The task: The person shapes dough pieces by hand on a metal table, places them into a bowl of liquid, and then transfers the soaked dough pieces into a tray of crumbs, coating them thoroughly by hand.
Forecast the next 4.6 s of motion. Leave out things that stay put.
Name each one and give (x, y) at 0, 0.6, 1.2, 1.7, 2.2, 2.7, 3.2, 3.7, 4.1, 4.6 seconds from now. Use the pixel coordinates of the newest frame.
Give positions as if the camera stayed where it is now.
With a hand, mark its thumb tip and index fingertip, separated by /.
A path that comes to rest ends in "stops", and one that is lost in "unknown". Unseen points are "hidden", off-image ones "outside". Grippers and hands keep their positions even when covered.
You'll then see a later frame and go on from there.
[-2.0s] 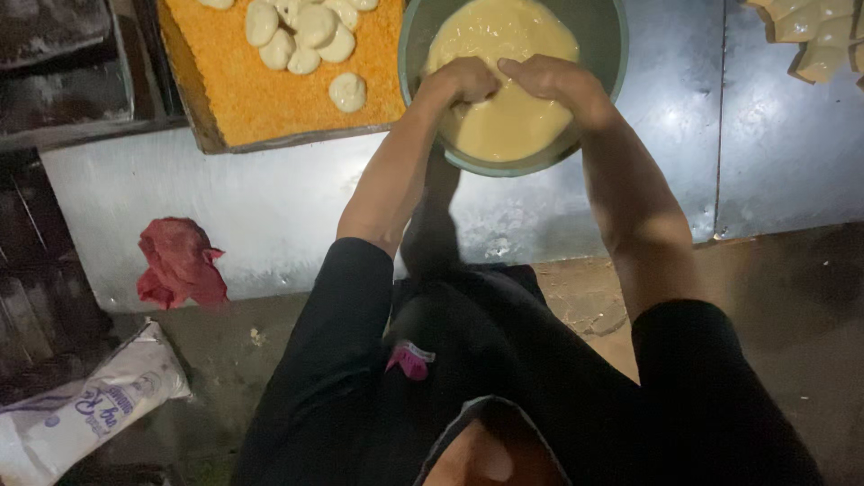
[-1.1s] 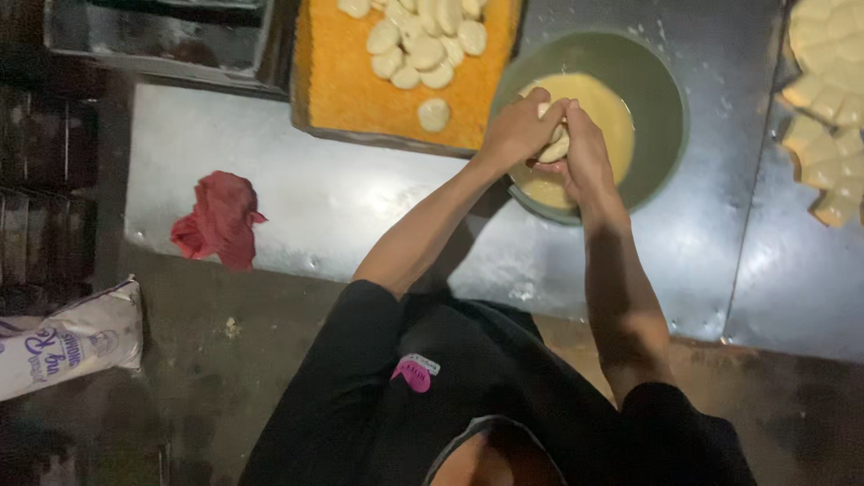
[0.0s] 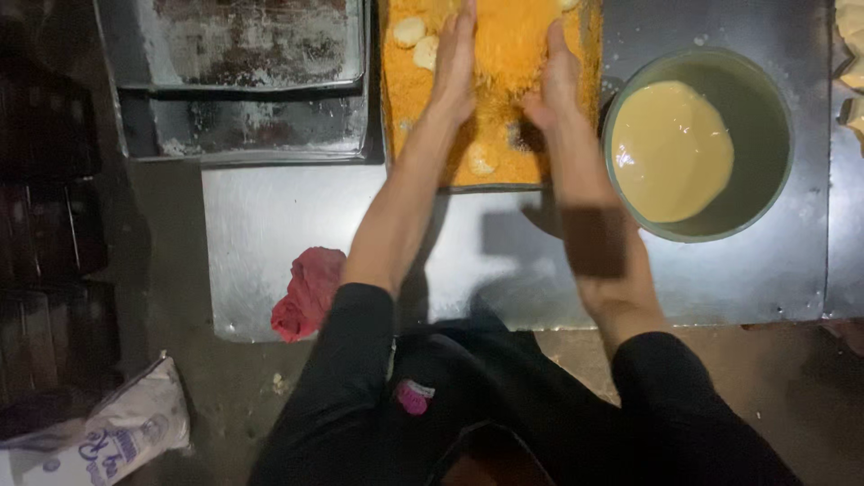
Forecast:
bunch of round dough pieces: (508, 47) (506, 73) (507, 75) (514, 61) (491, 94) (500, 86) (490, 74) (484, 86) (475, 90) (483, 66)
round dough piece: (482, 161) (482, 161) (479, 124) hidden hidden hidden hidden hidden hidden hidden
left hand: (471, 26)/(462, 22) (429, 102)/(409, 95) (459, 42)/(470, 45) (469, 41)/(481, 42) (469, 91)/(469, 77) (479, 141)/(471, 136) (472, 111)/(443, 103) (407, 87)/(380, 83) (413, 63)/(437, 60) (415, 66)/(416, 63)
right hand: (558, 34)/(530, 35) (591, 63)/(580, 60) (583, 38)/(564, 44) (589, 21)/(579, 34) (524, 82)/(501, 96) (485, 141)/(484, 145) (520, 124)/(513, 120) (564, 43)/(598, 29) (549, 40)/(547, 56) (594, 13)/(576, 39)

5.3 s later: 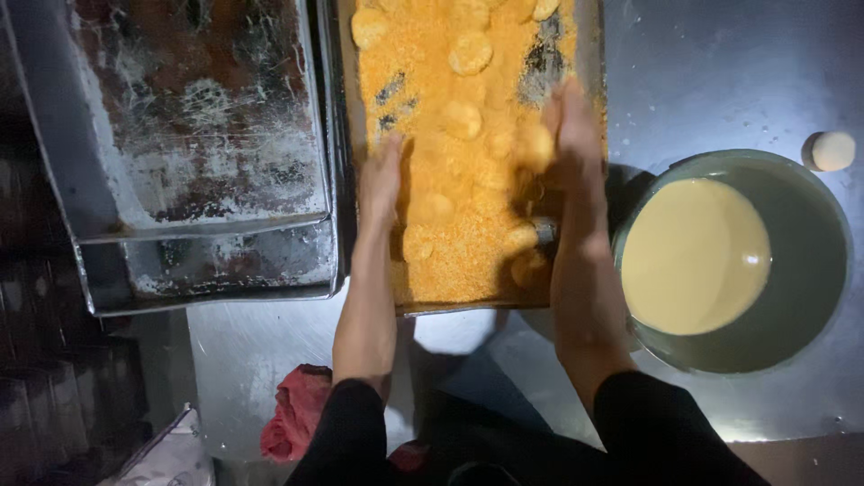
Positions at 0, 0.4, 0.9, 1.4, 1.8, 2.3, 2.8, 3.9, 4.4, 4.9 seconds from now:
bunch of round dough pieces: (478, 142) (503, 133) (479, 162) (477, 104) (455, 96) (483, 117) (489, 142) (424, 129) (443, 79) (455, 115)
left hand: (396, 134)/(391, 140) (430, 104)/(423, 110) (431, 162)/(423, 151) (388, 92)/(379, 88) (390, 48)/(398, 59) (425, 78)/(428, 86) (443, 96)/(438, 102) (372, 102)/(378, 100) (398, 27)/(391, 40) (427, 98)/(404, 98)
right hand: (543, 88)/(532, 102) (610, 96)/(560, 102) (548, 126)/(543, 134) outside (497, 9)/(500, 19) (544, 61)/(528, 80) (547, 83)/(534, 82) (442, 93)/(440, 100) outside (512, 118)/(479, 70)

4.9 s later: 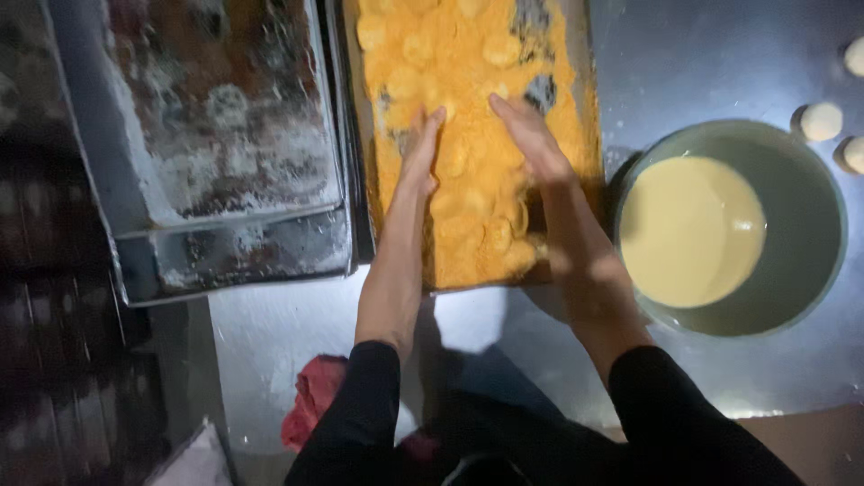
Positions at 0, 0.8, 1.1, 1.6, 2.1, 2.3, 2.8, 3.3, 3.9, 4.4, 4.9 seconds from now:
bunch of round dough pieces: (468, 135) (520, 154) (511, 138) (512, 128) (500, 119) (492, 104) (480, 102) (470, 126) (403, 201) (443, 60) (443, 60)
left hand: (442, 114)/(420, 112) (485, 120)/(482, 111) (478, 196)/(450, 180) (474, 167)/(450, 145) (454, 144)/(430, 129) (444, 139)/(416, 129) (413, 69)/(397, 51) (397, 141)/(351, 126) (370, 223)/(347, 191) (443, 173)/(439, 160) (446, 138)/(440, 129)
right hand: (527, 140)/(494, 88) (545, 123)/(553, 105) (498, 215)/(535, 165) (563, 152)/(578, 130) (548, 104)/(552, 92) (531, 101)/(546, 91) (565, 44)/(547, 45) (497, 224)/(519, 184) (449, 200)/(424, 174) (496, 166)/(487, 151) (507, 71)/(520, 53)

